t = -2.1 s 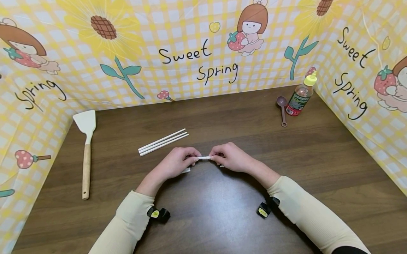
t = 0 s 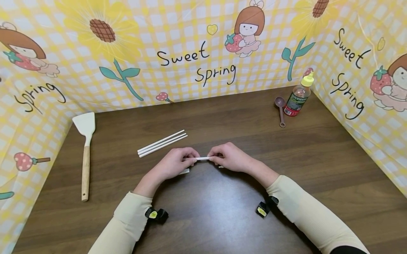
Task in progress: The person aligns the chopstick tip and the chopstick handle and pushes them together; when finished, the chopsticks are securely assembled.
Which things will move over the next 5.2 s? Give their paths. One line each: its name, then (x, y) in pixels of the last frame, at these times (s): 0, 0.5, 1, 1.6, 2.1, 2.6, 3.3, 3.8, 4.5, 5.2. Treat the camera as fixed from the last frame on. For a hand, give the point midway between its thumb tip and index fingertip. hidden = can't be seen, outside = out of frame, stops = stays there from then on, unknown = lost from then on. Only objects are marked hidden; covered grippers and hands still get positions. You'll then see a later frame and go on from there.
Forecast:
assembled white chopstick: (202, 159) (201, 158) (202, 160) (200, 156) (194, 152) (185, 149) (179, 147) (174, 145) stops
left hand: (191, 159) (191, 159) (190, 159) (186, 157) (180, 153) (172, 151) (165, 150) (160, 148) (162, 148) (175, 157)
right hand: (202, 160) (201, 159) (202, 159) (203, 154) (206, 146) (207, 146) (207, 147) (207, 147) (207, 147) (211, 153)

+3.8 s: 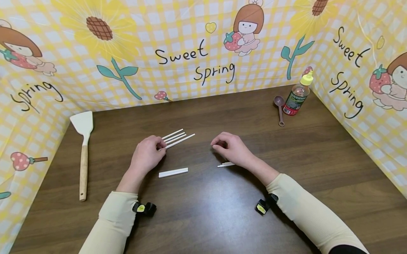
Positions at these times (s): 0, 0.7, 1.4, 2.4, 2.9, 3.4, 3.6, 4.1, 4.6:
white chopstick handle: (174, 171) (174, 171) (174, 171) (171, 172) (172, 167) (172, 165) (173, 165) (173, 163) (172, 157)
white chopstick tip: (228, 163) (228, 163) (228, 163) (233, 161) (231, 158) (229, 156) (229, 156) (226, 153) (224, 147)
left hand: (159, 148) (160, 147) (174, 156) (175, 165) (175, 162) (175, 163) (174, 163) (175, 160) (175, 153)
right hand: (206, 146) (206, 146) (210, 152) (219, 161) (217, 157) (217, 157) (218, 158) (215, 153) (211, 147)

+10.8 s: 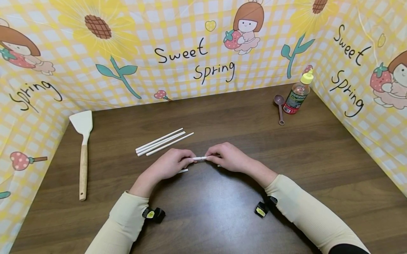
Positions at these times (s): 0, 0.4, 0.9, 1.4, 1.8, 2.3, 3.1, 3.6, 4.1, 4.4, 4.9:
white chopstick tip: (214, 157) (214, 157) (213, 157) (213, 157) (213, 157) (213, 156) (214, 155) (214, 154) (214, 154) (213, 153) (210, 147)
right hand: (199, 159) (199, 159) (199, 159) (199, 159) (199, 159) (199, 159) (199, 157) (200, 155) (200, 155) (200, 154) (204, 146)

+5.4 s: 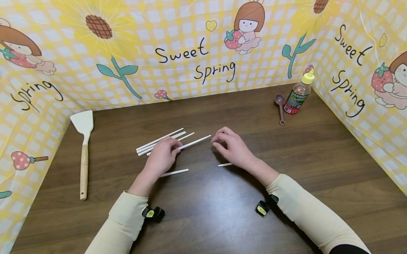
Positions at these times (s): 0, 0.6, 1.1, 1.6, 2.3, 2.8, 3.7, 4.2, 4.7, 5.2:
white chopstick handle: (176, 150) (168, 148) (164, 149) (161, 150) stops
white chopstick tip: (199, 140) (191, 139) (187, 138) (183, 137) stops
left hand: (175, 148) (168, 147) (163, 147) (160, 146) (172, 150) (179, 156) (177, 170) (177, 171) (178, 167) (177, 166)
right hand: (206, 144) (206, 145) (205, 145) (204, 145) (204, 147) (206, 152) (213, 164) stops

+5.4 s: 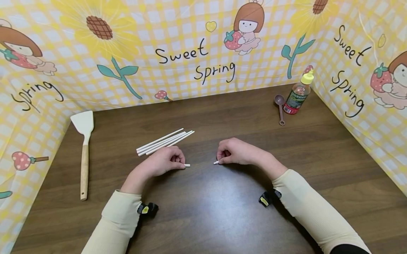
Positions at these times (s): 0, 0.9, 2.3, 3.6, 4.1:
white chopstick handle: (176, 167) (176, 157) (179, 157) (183, 158) (185, 159)
white chopstick tip: (228, 159) (223, 147) (221, 152) (218, 155) (217, 155)
left hand: (178, 165) (179, 154) (182, 156) (186, 158) (188, 159)
right hand: (213, 161) (208, 149) (205, 153) (203, 157) (202, 156)

